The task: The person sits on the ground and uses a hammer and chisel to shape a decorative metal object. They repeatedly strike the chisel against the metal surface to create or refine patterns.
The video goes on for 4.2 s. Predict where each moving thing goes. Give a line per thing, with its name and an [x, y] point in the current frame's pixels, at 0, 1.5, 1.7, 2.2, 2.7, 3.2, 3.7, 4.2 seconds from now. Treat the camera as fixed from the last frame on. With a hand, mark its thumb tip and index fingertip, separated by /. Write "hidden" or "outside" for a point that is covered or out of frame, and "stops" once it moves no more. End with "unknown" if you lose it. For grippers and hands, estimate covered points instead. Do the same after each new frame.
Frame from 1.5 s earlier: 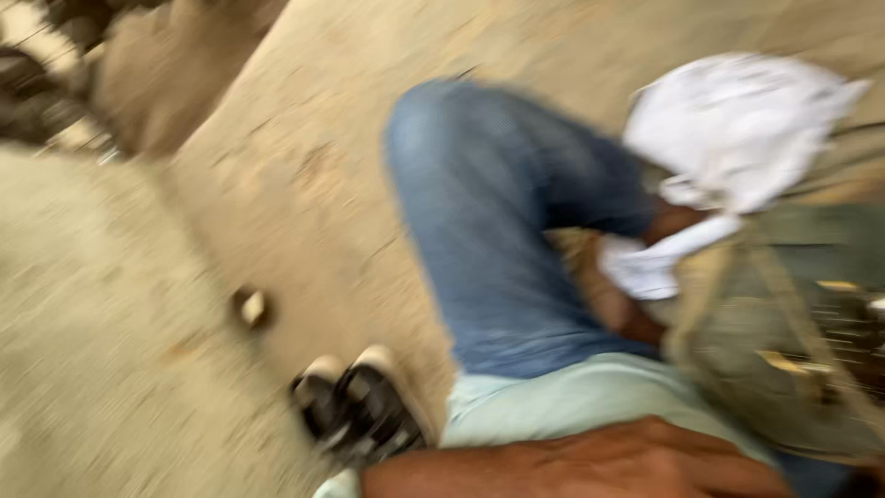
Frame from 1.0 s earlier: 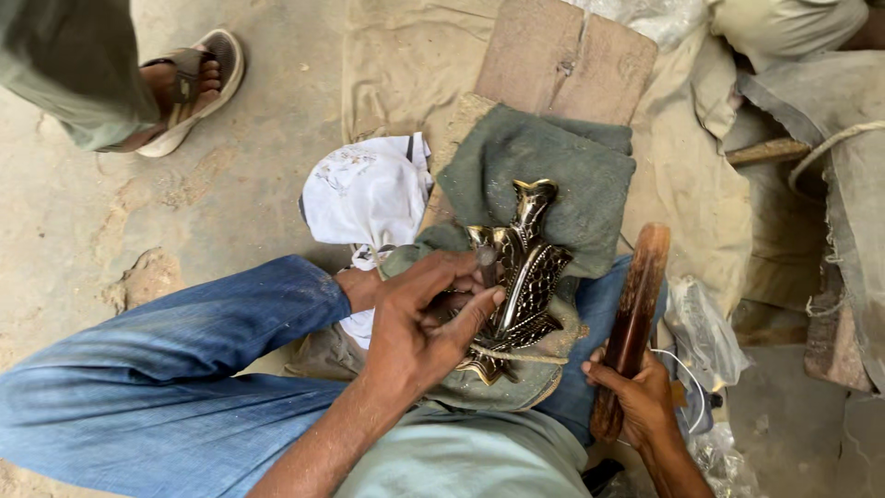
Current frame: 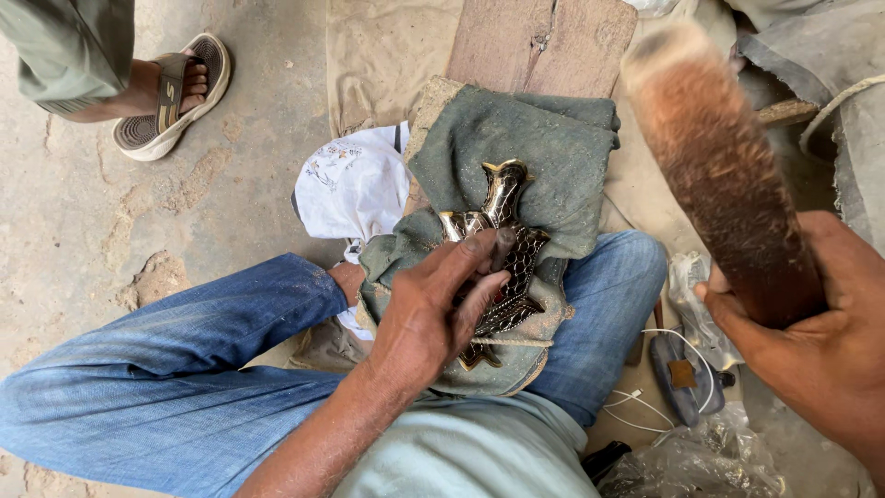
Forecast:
wooden mallet stick: [722, 180] [613, 230] [621, 225] [667, 210] [624, 273] [626, 260] [689, 274] [725, 315]
small metal chisel: [501, 249] [507, 263] [505, 265] [508, 268] [508, 274] [508, 280] [511, 283] [553, 295]
left hand: [502, 283]/[497, 235] [505, 294]/[501, 260] [505, 294]/[503, 261] [507, 296]/[505, 258] [508, 297]/[508, 260] [501, 299]/[500, 266] [505, 314]/[507, 267] [533, 315]/[563, 279]
right hand: [707, 298]/[729, 250] [687, 308]/[684, 239] [681, 309]/[687, 251] [696, 305]/[698, 242] [709, 317]/[710, 257] [710, 317]/[714, 272] [658, 344]/[672, 311] [663, 369]/[680, 346]

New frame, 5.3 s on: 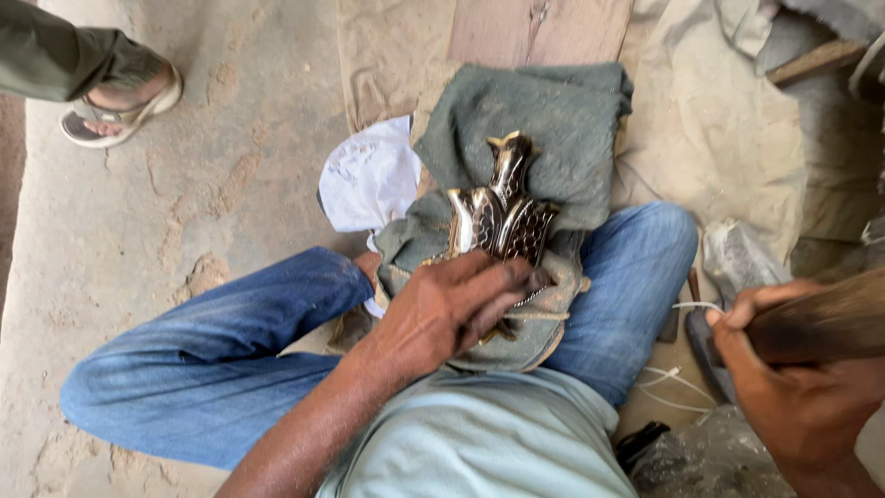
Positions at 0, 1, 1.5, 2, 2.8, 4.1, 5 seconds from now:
wooden mallet stick: [827, 321] [700, 262] [684, 237] [735, 192] [663, 225] [697, 200] [651, 203]
small metal chisel: [531, 282] [607, 143] hidden hidden hidden hidden hidden
left hand: [511, 306]/[525, 272] [563, 155]/[607, 123] [564, 166]/[582, 154] [555, 181]/[565, 166] [553, 186]/[587, 146] [540, 184]/[556, 158] [539, 178]/[555, 145]
right hand: [704, 327]/[721, 298] [638, 315]/[655, 282] [652, 299]/[662, 263] [675, 256]/[689, 216] [658, 295]/[671, 268] [670, 269]/[676, 232] [677, 270]/[672, 228]

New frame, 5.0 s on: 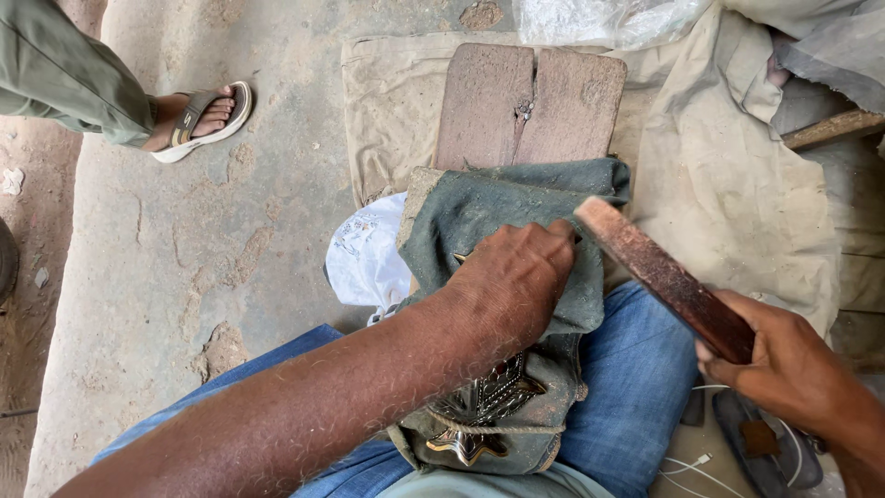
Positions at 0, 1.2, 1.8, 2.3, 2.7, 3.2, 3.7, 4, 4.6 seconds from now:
wooden mallet stick: [668, 282] [823, 282] [780, 212] [796, 215] [748, 253] [811, 241] [741, 215] [699, 243] [795, 209]
small metal chisel: hidden [567, 261] [559, 236] [558, 245] [554, 261] [542, 260] [535, 248] [531, 250] [530, 257]
left hand: [536, 281]/[553, 246] [529, 280]/[570, 240] [531, 275]/[551, 219] [527, 273]/[554, 221] [528, 291]/[557, 232] [524, 287]/[545, 234] [517, 282]/[534, 226] [517, 285]/[528, 229] [518, 288]/[530, 237]
right hand: [696, 358]/[692, 309] [746, 374]/[760, 325] [742, 308]/[759, 254] [737, 321]/[746, 272] [744, 345]/[759, 289] [754, 348]/[773, 303] [756, 330]/[767, 296] [761, 319]/[751, 268] [766, 341]/[772, 300]

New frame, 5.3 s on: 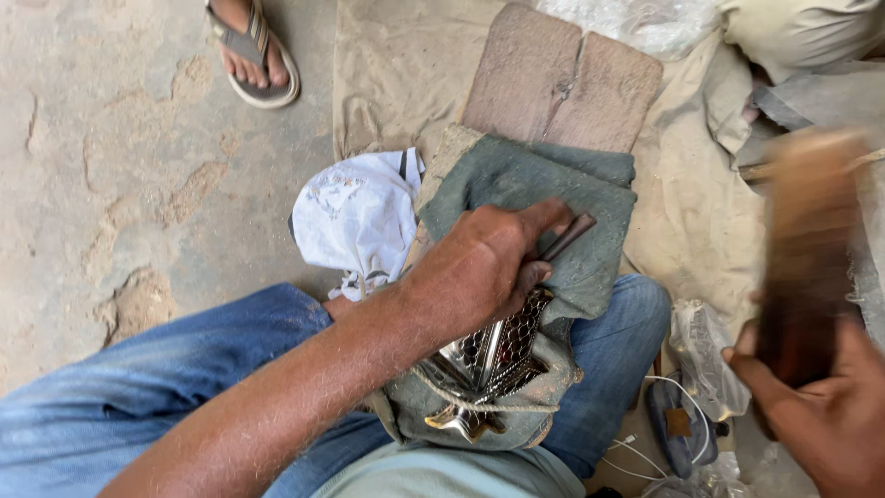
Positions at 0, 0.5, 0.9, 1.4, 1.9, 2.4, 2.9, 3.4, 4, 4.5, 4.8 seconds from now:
wooden mallet stick: [805, 263] [695, 257] [844, 258] [724, 270] [822, 170] [822, 263] [636, 374] [756, 229] [540, 123] [549, 145] [619, 37]
small metal chisel: [564, 239] [559, 242] [566, 241] [565, 246] [547, 240] [558, 252] [443, 238] [460, 212] [459, 213] [462, 210] [468, 210]
left hand: [546, 270]/[570, 217] [543, 273]/[559, 225] [549, 273]/[569, 217] [554, 273]/[577, 221] [532, 276]/[548, 228] [543, 279]/[567, 227] [466, 275]/[452, 226] [476, 238]/[462, 197] [478, 241]/[461, 228] [478, 243]/[465, 222] [483, 242]/[475, 219]
right hand: [738, 357]/[756, 309] [744, 328]/[748, 283] [755, 321]/[775, 266] [730, 354]/[752, 313] [750, 300]/[773, 239] [734, 341]/[747, 311] [607, 420]/[619, 377] [686, 322]/[710, 271] [653, 169]/[598, 115] [660, 141]/[596, 108] [647, 146]/[626, 80]

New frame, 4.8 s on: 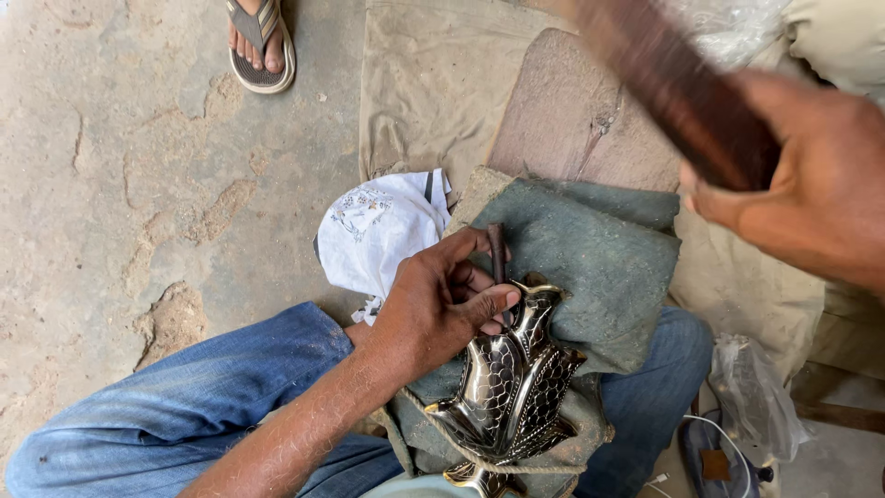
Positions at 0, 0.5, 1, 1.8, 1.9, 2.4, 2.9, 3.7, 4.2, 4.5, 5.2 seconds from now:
wooden mallet stick: [671, 83] [644, 97] [605, 192] [761, 102] [643, 213] [650, 209] [658, 247] [716, 187] [713, 196] [668, 277] [854, 210]
small metal chisel: [498, 259] [492, 257] [496, 254] [516, 259] [519, 264] [523, 265] [528, 280] [530, 275] [536, 291] [558, 295] [551, 295]
left hand: [513, 295]/[504, 267] [510, 291]/[494, 273] [515, 294]/[499, 267] [530, 301]/[507, 273] [531, 303]/[507, 275] [532, 309]/[515, 272] [539, 313]/[515, 284] [546, 316]/[528, 278] [551, 319]/[537, 275] [555, 326]/[551, 283] [555, 328]/[550, 282]
right hand: [697, 201]/[676, 127] [711, 208]/[688, 141] [733, 208]/[669, 163] [737, 216]/[722, 148] [745, 236]/[699, 174] [740, 259]/[707, 211] [752, 272]/[718, 213] [751, 297]/[745, 234] [761, 313]/[738, 253] [758, 330]/[732, 274] [772, 329]/[745, 269]

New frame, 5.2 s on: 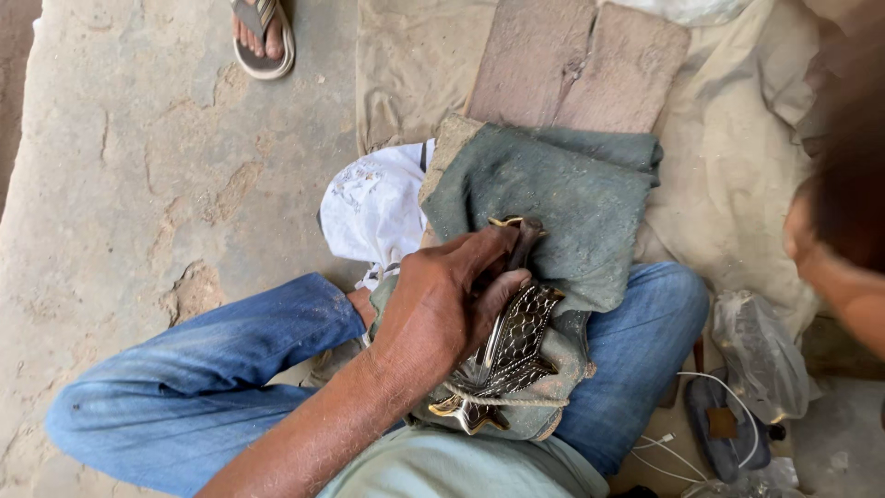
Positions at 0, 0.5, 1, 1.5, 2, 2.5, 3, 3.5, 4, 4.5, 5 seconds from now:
wooden mallet stick: [850, 152] [670, 332] [742, 318] [803, 212] [730, 195] [691, 219] [691, 232] [688, 213] [699, 184] [834, 155] [728, 232]
small metal chisel: [523, 246] [447, 249] [570, 235] [584, 219] [577, 215] [571, 215] [573, 220] [566, 219] [571, 223] [572, 225] [563, 230]
left hand: [527, 278]/[521, 234] [473, 288]/[464, 263] [560, 269]/[572, 225] [566, 255]/[588, 202] [563, 249]/[581, 199] [563, 249]/[577, 199] [562, 252]/[573, 202] [562, 255]/[573, 202] [566, 258]/[575, 210] [562, 260]/[570, 216] [557, 259]/[563, 212]
right hand: [768, 284]/[740, 225] [635, 378]/[653, 345] [670, 379]/[695, 343] [735, 311]/[764, 279] [729, 301]/[762, 274] [734, 306]/[755, 269] [749, 310]/[765, 278] [730, 291]/[761, 262] [716, 301]/[744, 263] [754, 290]/[783, 259] [765, 289]/[785, 271]

